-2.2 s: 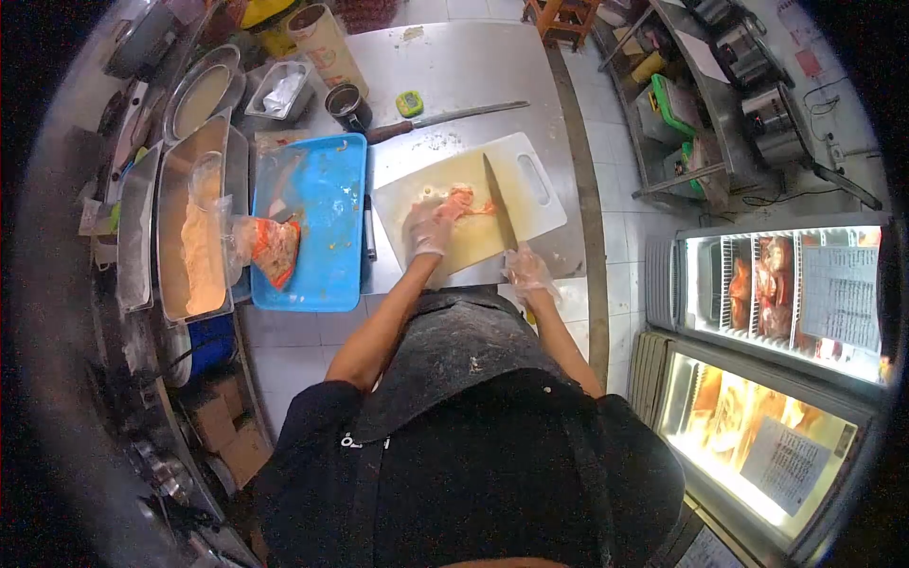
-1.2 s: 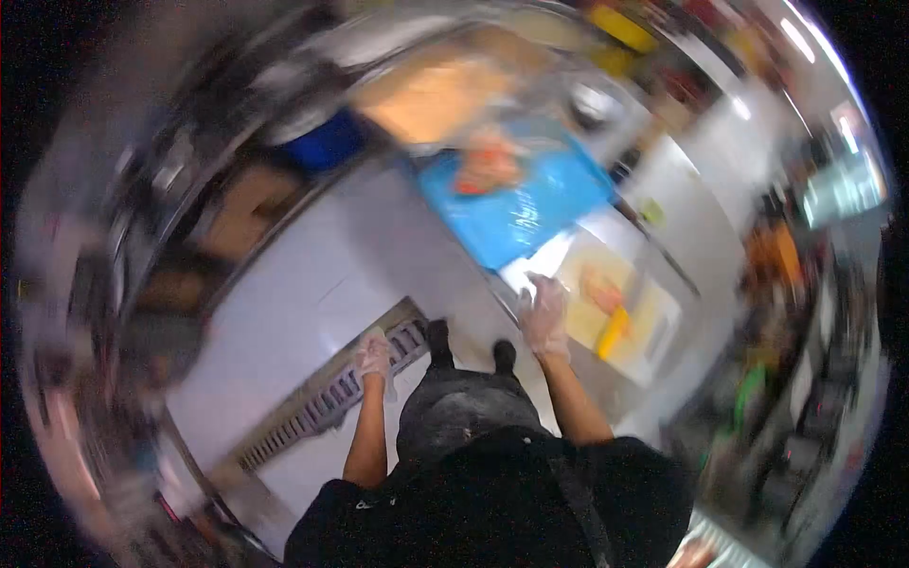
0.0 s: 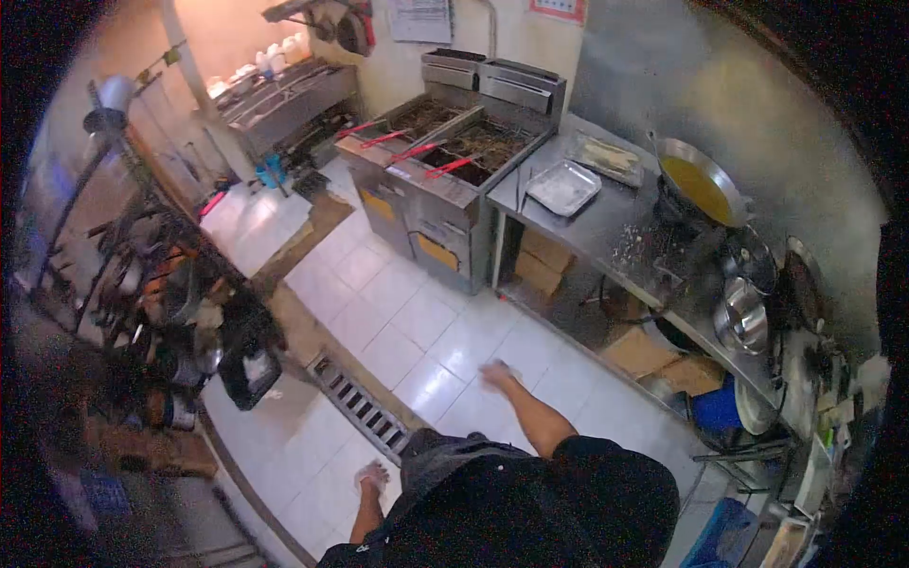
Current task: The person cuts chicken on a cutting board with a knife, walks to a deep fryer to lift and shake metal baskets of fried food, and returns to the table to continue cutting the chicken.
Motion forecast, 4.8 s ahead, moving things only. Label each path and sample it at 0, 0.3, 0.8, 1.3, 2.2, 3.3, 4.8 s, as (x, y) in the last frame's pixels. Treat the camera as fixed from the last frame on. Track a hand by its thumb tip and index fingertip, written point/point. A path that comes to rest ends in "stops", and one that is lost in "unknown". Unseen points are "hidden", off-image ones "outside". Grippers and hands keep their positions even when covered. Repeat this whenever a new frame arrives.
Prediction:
red-handled fryer basket of breaded strips: (490, 149) (490, 149) (490, 149) (499, 129) (500, 106) (501, 112) (512, 121)
red-handled fryer basket of breaded strips: (466, 138) (466, 138) (466, 138) (473, 130) (467, 95) (471, 106) (480, 114)
left hand: (376, 459)/(382, 462) (348, 351)/(356, 355) (379, 159)/(393, 171) (436, 152)/(431, 153) (410, 111)/(412, 113) (419, 108)/(419, 111) (331, 121)/(333, 125)
right hand: (492, 370)/(486, 371) (431, 267)/(429, 269) (449, 163)/(446, 168) (462, 155)/(454, 157) (459, 117)/(460, 122) (453, 112)/(453, 117) (377, 154)/(378, 159)

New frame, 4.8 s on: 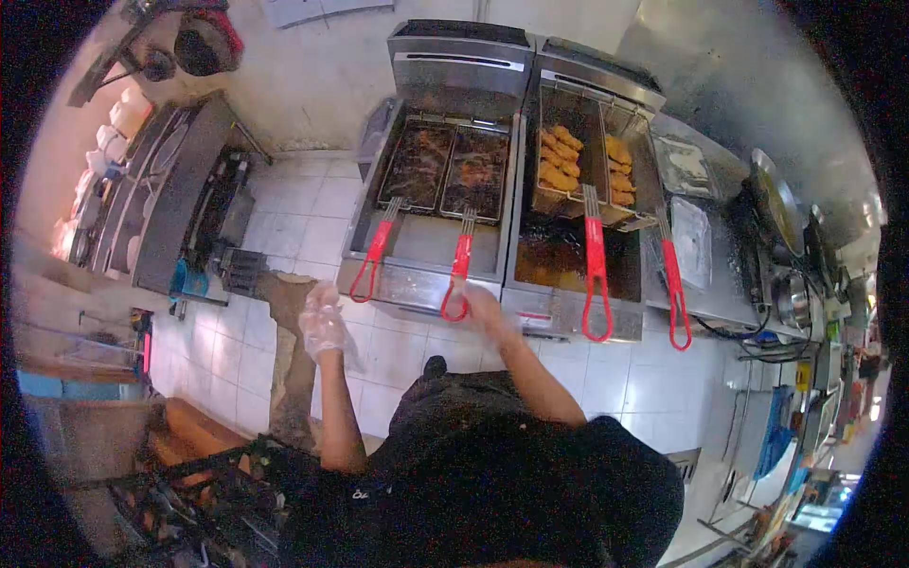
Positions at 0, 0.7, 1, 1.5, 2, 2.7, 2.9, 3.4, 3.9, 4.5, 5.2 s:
red-handled fryer basket of chicken pieces: (477, 173) (472, 165) (466, 164) (469, 164) (468, 165) (484, 192) hidden hidden hidden hidden hidden
red-handled fryer basket of chicken pieces: (418, 165) (418, 165) (418, 165) (412, 156) (411, 159) (437, 179) hidden hidden hidden hidden hidden
left hand: (337, 292)/(336, 290) (353, 268)/(355, 274) (385, 264)/(389, 272) (398, 263)/(391, 266) (397, 252)/(390, 262) (478, 357)/(483, 362) (616, 407)/(614, 401) (718, 447)/(715, 451) (755, 508)/(750, 510) (767, 498)/(765, 498) (787, 518)/(786, 515)
right hand: (455, 298)/(455, 300) (453, 271)/(453, 275) (450, 254)/(451, 266) (452, 269)/(451, 271) (449, 261)/(446, 268) (583, 436)/(583, 431) (609, 475)/(614, 464) (692, 500)/(691, 494) (627, 563)/(626, 562) (750, 536)/(748, 535) (779, 523)/(780, 523)

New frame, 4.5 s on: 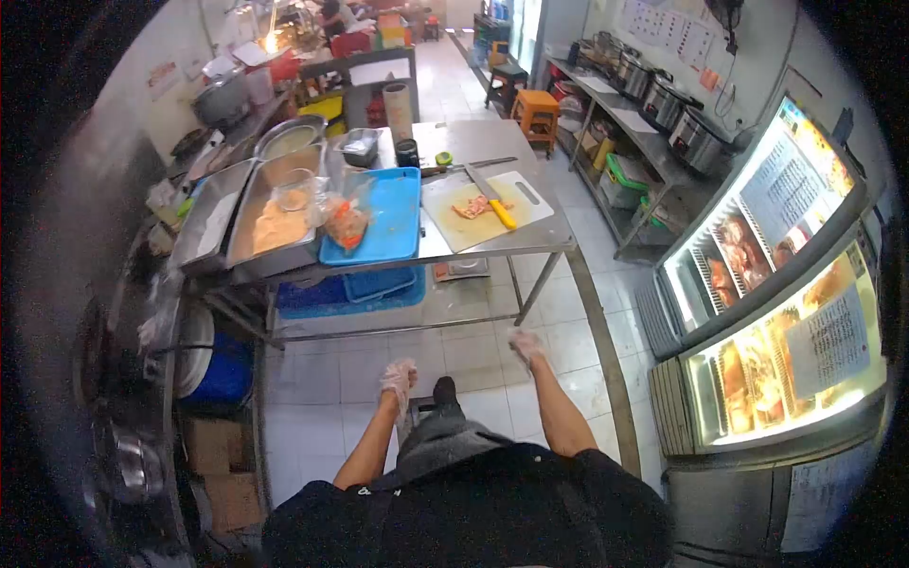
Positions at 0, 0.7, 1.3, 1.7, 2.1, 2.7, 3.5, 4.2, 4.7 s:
yellow-handled knife: (490, 197) (487, 181) (502, 192) (513, 189) (505, 190) (501, 206) (491, 203) (515, 192) (513, 190)
raw chicken piece: (473, 207) (474, 199) (482, 203) (488, 204) (494, 208) (482, 210) (461, 209) (480, 211) (478, 218)
left hand: (412, 365)/(415, 369) (484, 202)/(479, 205) (489, 199)/(482, 193) (487, 204)/(485, 201) (498, 206)/(493, 207) (488, 214)/(481, 206) (464, 197)/(456, 198) (474, 207)/(470, 208) (471, 214)/(463, 221)
right hand: (514, 341)/(514, 345) (500, 210)/(501, 204) (516, 222)/(519, 216) (523, 213)/(527, 217) (517, 215)/(520, 217) (519, 235)/(520, 235) (507, 232)/(508, 234) (526, 214)/(532, 220) (522, 212)/(524, 215)

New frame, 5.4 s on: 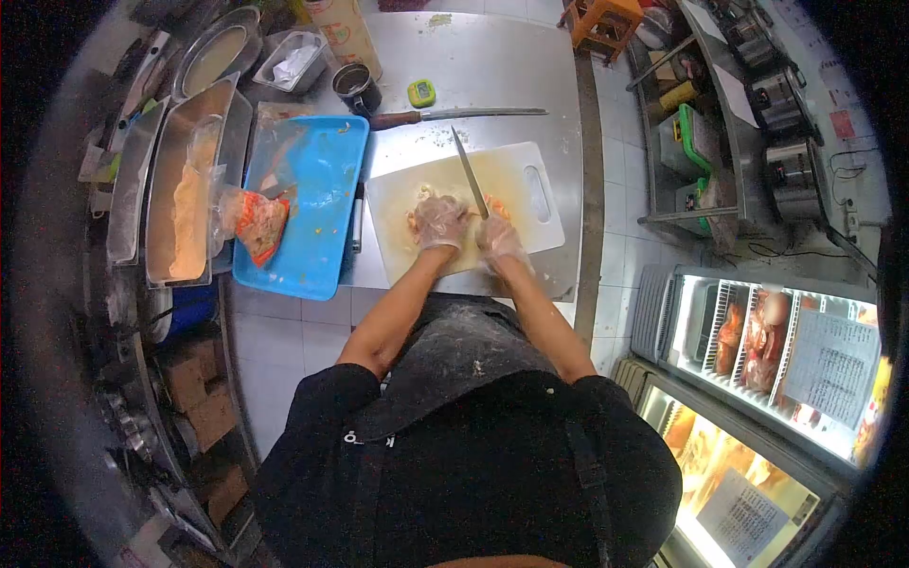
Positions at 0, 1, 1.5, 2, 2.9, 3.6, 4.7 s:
yellow-handled knife: (476, 192) (459, 206) (461, 217) (456, 232) (443, 247) (438, 243) (427, 221)
raw chicken piece: (463, 216) (448, 220) (442, 220) (438, 221) (439, 221) (438, 219) (431, 225)
left hand: (473, 217)/(466, 213) (452, 225)/(443, 219) (444, 226)/(443, 214) (435, 228)/(433, 217) (431, 227)/(423, 218) (427, 226)/(420, 219) (413, 218)/(409, 215)
right hand: (485, 233)/(492, 231) (466, 252)/(474, 250) (468, 263)/(468, 271) (461, 285)/(465, 278) (449, 294)/(454, 288) (446, 292)/(453, 287) (435, 253)/(449, 243)

